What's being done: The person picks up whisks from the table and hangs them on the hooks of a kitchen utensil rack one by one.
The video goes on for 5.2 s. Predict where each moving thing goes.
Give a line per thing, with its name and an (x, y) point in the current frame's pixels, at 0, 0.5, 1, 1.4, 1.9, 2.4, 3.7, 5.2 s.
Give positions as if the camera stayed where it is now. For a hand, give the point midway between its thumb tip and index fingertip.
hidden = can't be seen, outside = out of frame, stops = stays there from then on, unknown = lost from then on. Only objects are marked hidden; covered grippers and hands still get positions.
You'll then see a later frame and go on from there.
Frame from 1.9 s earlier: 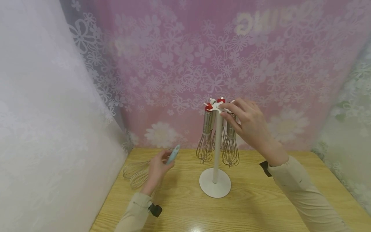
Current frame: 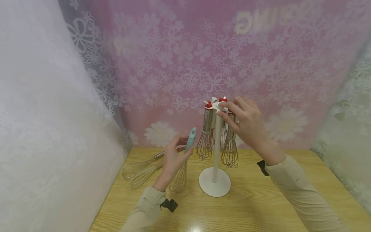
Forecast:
whisk with light blue handle: (185, 157) (192, 152) (194, 147) (195, 141) (196, 138) (198, 137) (204, 139) (209, 139)
left hand: (195, 142) (202, 138) (204, 131) (204, 125) (204, 121) (207, 121) (212, 122) (213, 123)

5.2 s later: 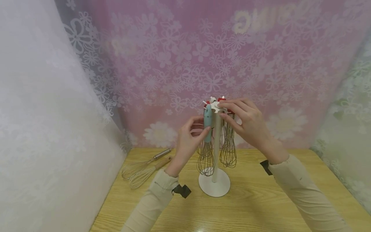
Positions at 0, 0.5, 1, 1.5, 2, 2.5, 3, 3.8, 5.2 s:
whisk with wooden handle: (150, 172) (150, 172) (150, 172) (150, 172) (150, 172) (150, 172) (150, 172) (148, 169) (155, 163)
left hand: (211, 123) (210, 123) (194, 125) (180, 135) (171, 144) (168, 151) (170, 156) (170, 161) (171, 157)

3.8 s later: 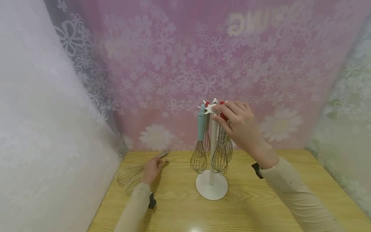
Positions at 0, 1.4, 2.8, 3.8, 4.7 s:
whisk with wooden handle: (145, 175) (153, 169) (160, 164) (171, 161) (176, 159)
left hand: (166, 164) (168, 160) (173, 151) (185, 145) (190, 142)

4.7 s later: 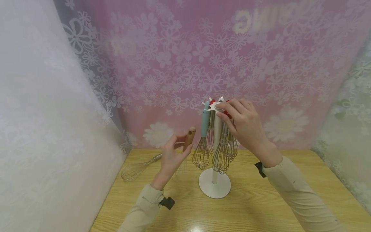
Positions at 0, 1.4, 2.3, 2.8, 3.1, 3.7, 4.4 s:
whisk with wooden handle: (183, 155) (196, 137) (199, 134) (200, 137) (201, 136) stops
left hand: (194, 140) (203, 124) (206, 120) stops

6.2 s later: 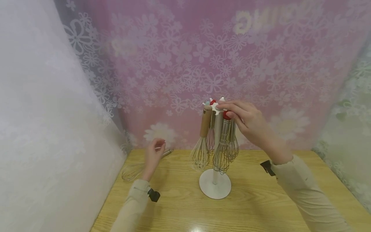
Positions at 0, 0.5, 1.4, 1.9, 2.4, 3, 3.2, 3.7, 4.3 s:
left hand: (170, 142) (165, 150) (164, 155) (164, 157) (165, 158) (166, 159) (166, 159) stops

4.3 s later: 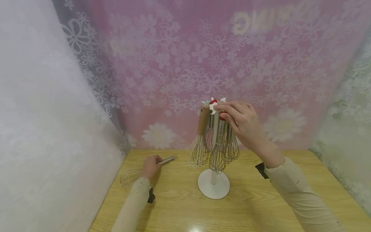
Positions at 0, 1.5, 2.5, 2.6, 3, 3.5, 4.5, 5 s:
all-steel whisk with slim handle: (148, 169) (150, 172) (151, 175) (151, 175) (151, 176) (152, 178) (153, 184) (153, 186)
left hand: (166, 162) (168, 166) (169, 169) (169, 170) (170, 171) (170, 173) (171, 178) (172, 181)

